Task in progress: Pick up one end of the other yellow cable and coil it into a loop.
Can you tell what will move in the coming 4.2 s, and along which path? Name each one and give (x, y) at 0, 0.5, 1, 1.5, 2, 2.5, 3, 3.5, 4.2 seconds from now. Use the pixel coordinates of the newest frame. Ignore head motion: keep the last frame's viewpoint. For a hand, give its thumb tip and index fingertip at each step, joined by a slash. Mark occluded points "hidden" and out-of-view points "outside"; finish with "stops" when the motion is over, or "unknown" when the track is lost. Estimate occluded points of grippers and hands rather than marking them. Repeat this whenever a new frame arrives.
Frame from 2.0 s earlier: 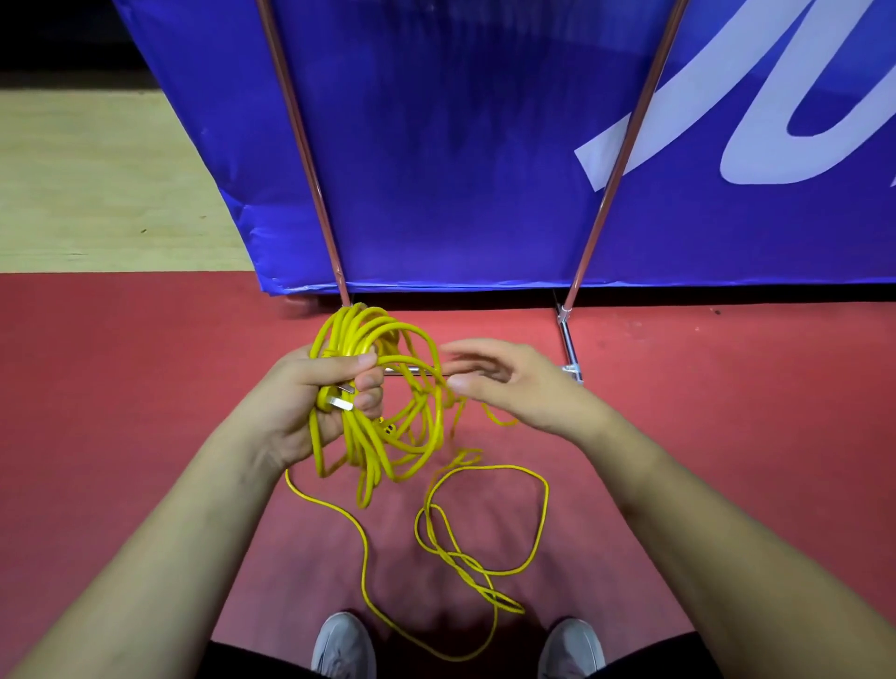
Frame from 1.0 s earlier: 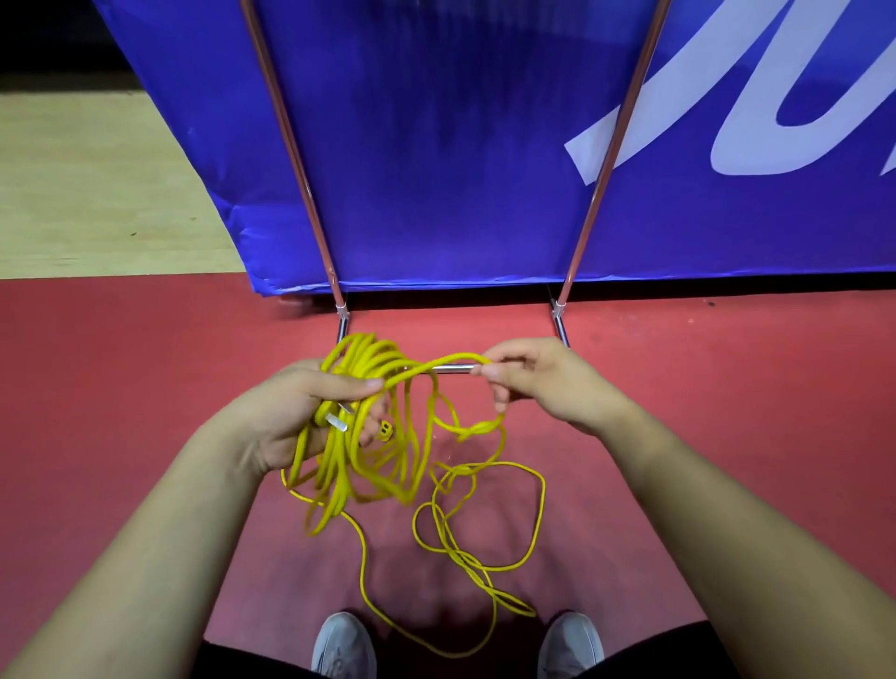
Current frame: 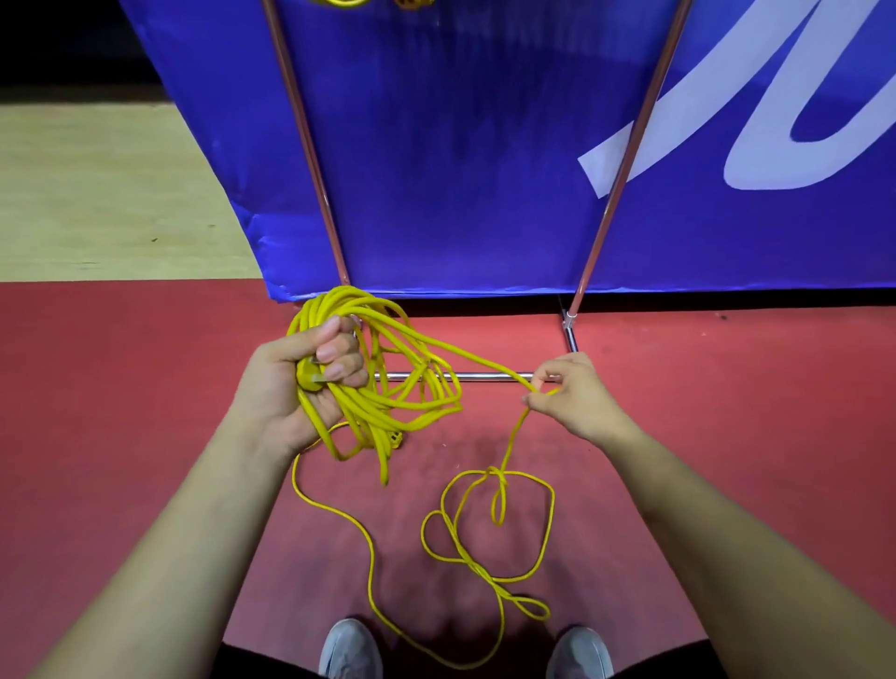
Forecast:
yellow extension cable: (371, 385) (314, 393) (323, 393) (306, 400) (383, 399) (344, 372) (370, 422) (410, 441) (407, 435)
left hand: (347, 325)/(344, 329) (309, 318)/(302, 327) (332, 323)/(317, 336) (328, 339)/(318, 347) (376, 352)/(381, 350) (313, 308)/(307, 313) (414, 391)/(411, 400) (446, 395)/(438, 396) (430, 400)/(425, 396)
right hand: (526, 403)/(534, 393) (511, 422)/(502, 431) (469, 485)/(455, 472) (508, 359)/(505, 371) (526, 356)/(515, 353) (511, 411)/(520, 414) (467, 460)/(477, 462) (465, 376)/(475, 390) (465, 396)/(465, 394)

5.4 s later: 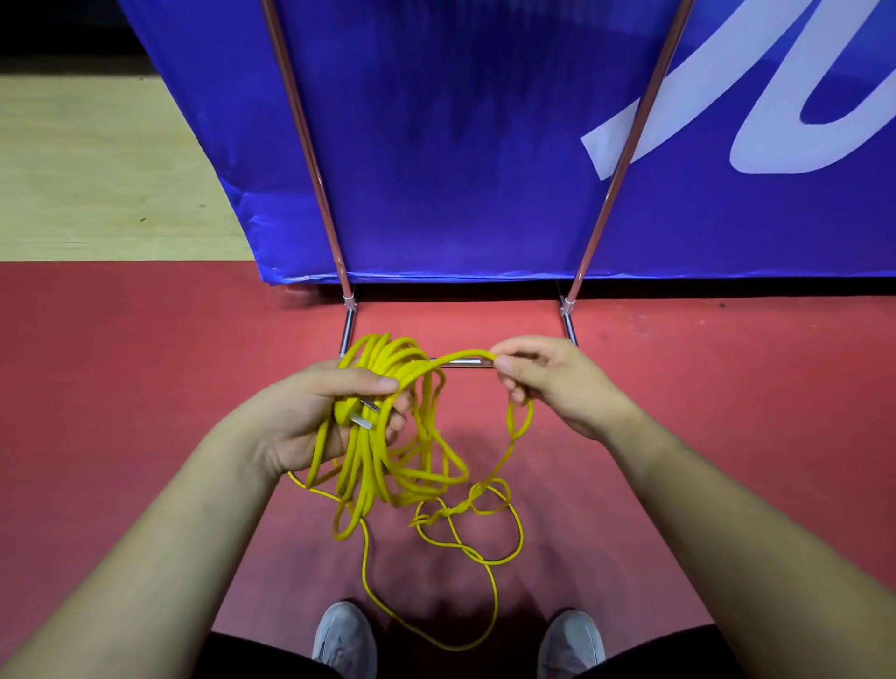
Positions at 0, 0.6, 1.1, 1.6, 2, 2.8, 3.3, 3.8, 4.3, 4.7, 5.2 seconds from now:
yellow extension cable: (381, 427) (394, 422) (370, 403) (348, 391) (349, 391) (387, 445) (419, 452) (375, 401) (335, 372) (335, 377) (399, 407)
left hand: (404, 398)/(409, 395) (404, 373)/(407, 374) (367, 339)/(374, 341) (336, 328)/(339, 327) (342, 330)/(341, 328) (412, 425)/(418, 417) (435, 408)/(441, 418) (354, 327)/(367, 333) (315, 291)/(316, 302) (387, 354)/(389, 360) (417, 363)/(425, 364)
right hand: (496, 366)/(487, 361) (508, 387)/(508, 387) (521, 375)/(515, 354) (571, 374)/(555, 371) (472, 447)/(483, 445) (506, 343)/(493, 348) (482, 357)/(472, 354) (509, 396)/(520, 404) (508, 404)/(508, 409) (486, 440)/(485, 458) (496, 376)/(493, 372)

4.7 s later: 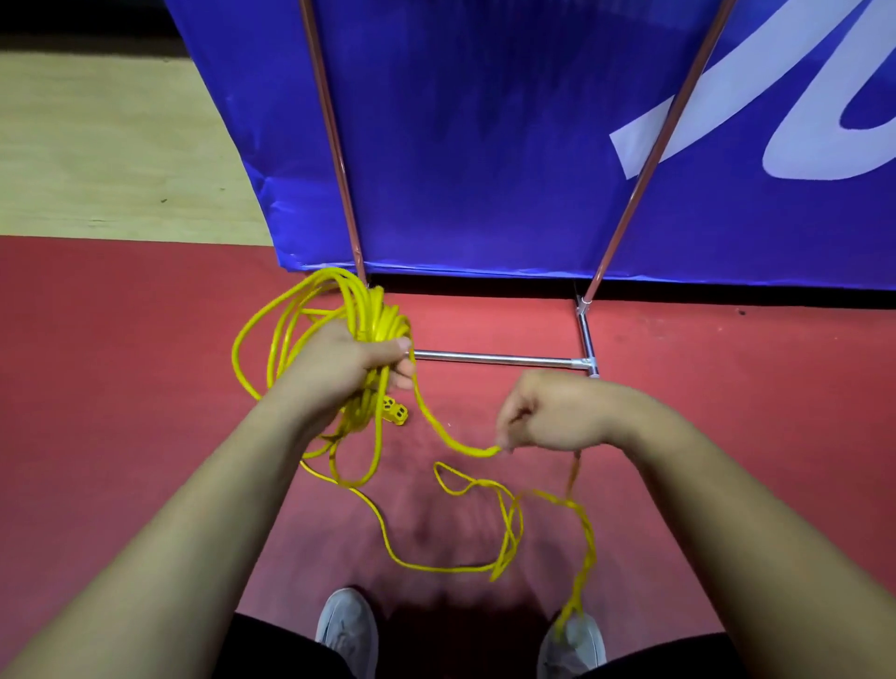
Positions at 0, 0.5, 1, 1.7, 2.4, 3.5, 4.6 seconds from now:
yellow extension cable: (357, 364) (421, 398) (433, 420) (384, 410) (405, 414) (419, 401) (379, 367)
left hand: (409, 344)/(411, 350) (443, 354)/(451, 355) (453, 372)/(474, 382) (409, 365)/(432, 371) (442, 372)/(435, 373) (438, 343)/(422, 349) (388, 311)/(371, 317)
right hand: (504, 435)/(502, 453) (518, 371)/(515, 368) (463, 345)/(463, 342) (506, 348)/(493, 360) (513, 394)/(526, 402) (488, 357)/(488, 307) (472, 425)/(451, 388)

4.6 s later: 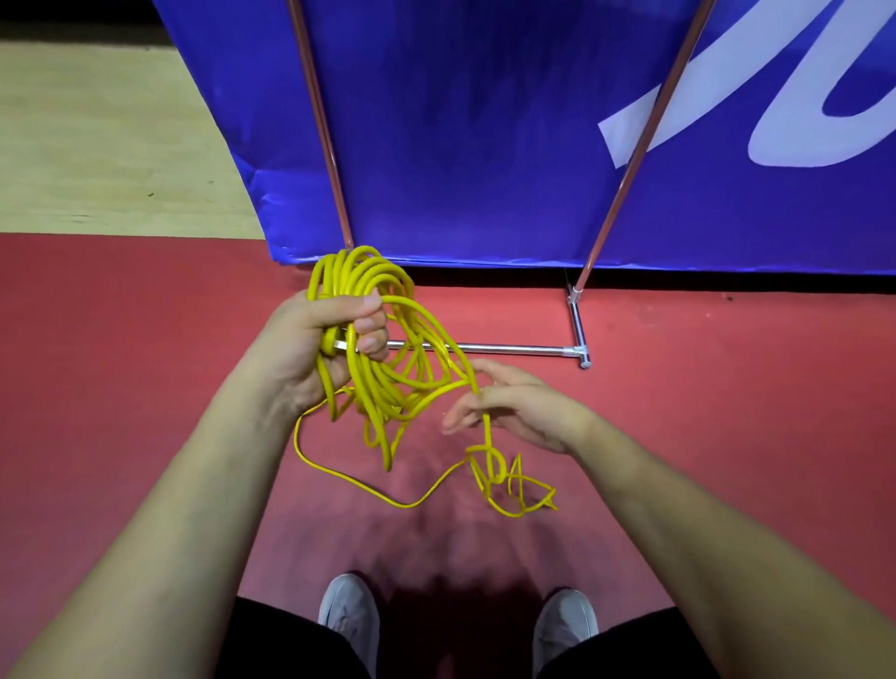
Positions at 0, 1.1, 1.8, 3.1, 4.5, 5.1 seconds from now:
yellow extension cable: (375, 357) (332, 340) (373, 352) (379, 385) (402, 384) (404, 396)
left hand: (383, 302)/(367, 307) (351, 292)/(335, 295) (385, 311)/(373, 314) (405, 328)/(418, 334) (424, 343)/(426, 351) (437, 377)/(432, 388)
right hand: (466, 411)/(445, 376) (502, 380)/(496, 353) (474, 381)/(477, 381) (526, 326)/(519, 343) (496, 351)/(502, 355) (507, 374)/(488, 382)

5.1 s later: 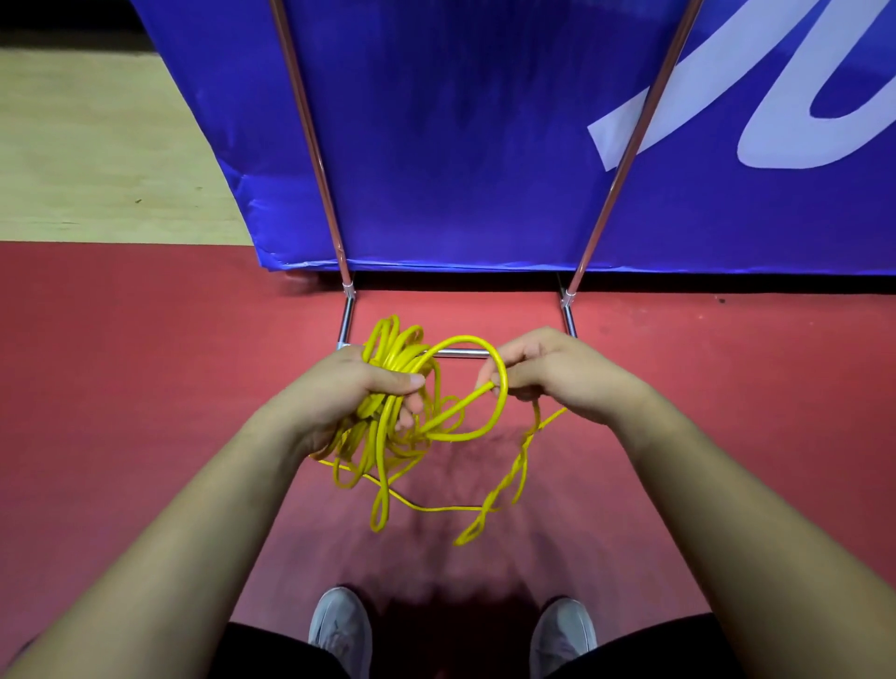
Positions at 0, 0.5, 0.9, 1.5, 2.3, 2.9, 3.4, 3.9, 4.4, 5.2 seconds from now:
yellow extension cable: (389, 406) (423, 427) (358, 435) (407, 431) (399, 420) (420, 443) (408, 443) (380, 396) (343, 377) (239, 171)
left hand: (424, 386)/(419, 398) (447, 385)/(452, 383) (407, 410)/(415, 413) (420, 401)/(425, 400) (414, 397)/(434, 378) (450, 413)/(459, 403) (442, 427)/(460, 419) (396, 341)/(376, 344) (321, 314)/(307, 320) outside/(193, 3)
right hand: (496, 382)/(476, 390) (461, 365)/(470, 389) (510, 359)/(503, 367) (471, 362)/(460, 368) (488, 393)/(490, 407) (453, 381)/(459, 375) (469, 384)/(456, 386) (499, 399)/(476, 381) (557, 396)/(538, 385) (435, 320)/(422, 297)

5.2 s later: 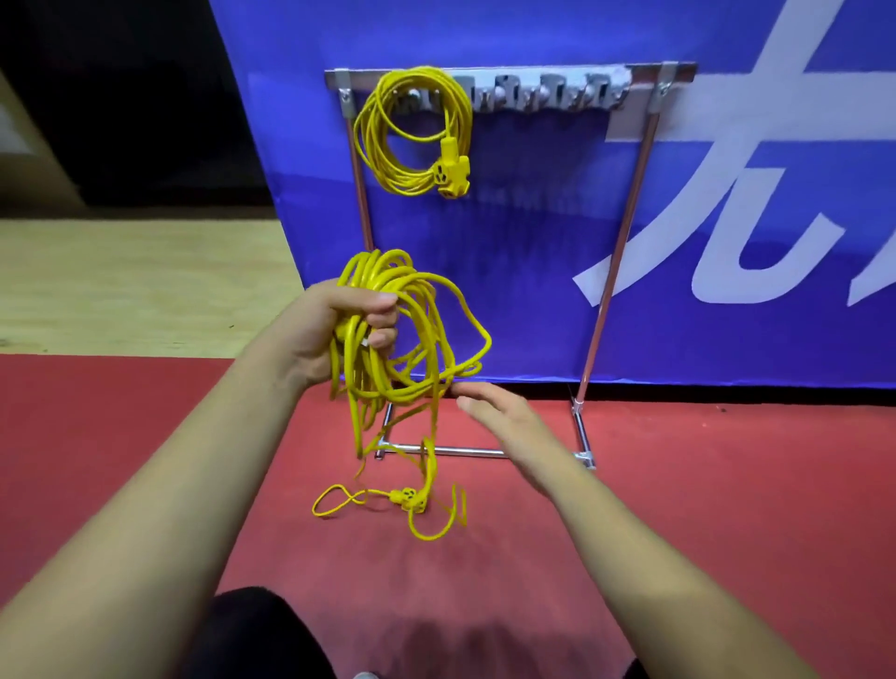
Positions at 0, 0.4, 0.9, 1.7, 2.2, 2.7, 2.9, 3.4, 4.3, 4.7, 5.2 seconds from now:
yellow extension cable: (392, 347) (385, 343) (349, 330) (409, 357) (407, 466) (416, 484) (421, 484) (438, 451) (411, 439) (406, 432) (427, 452)
left hand: (400, 306)/(382, 300) (400, 295)/(391, 295) (356, 267)/(342, 271) (416, 308)/(410, 309) (407, 399)/(413, 420) (440, 466)/(447, 464) (448, 435)/(457, 456) (444, 412)/(440, 422) (404, 384)/(411, 383) (445, 431)/(442, 433) (448, 422)/(449, 420)
right hand: (455, 404)/(448, 393) (458, 471)/(463, 486) (532, 518)/(524, 543) (445, 427)/(444, 430) (493, 393)/(484, 398) (469, 441)/(460, 438) (456, 450)/(453, 441) (499, 425)/(502, 427) (525, 467)/(526, 468) (479, 470)/(472, 477) (497, 446)/(499, 447)

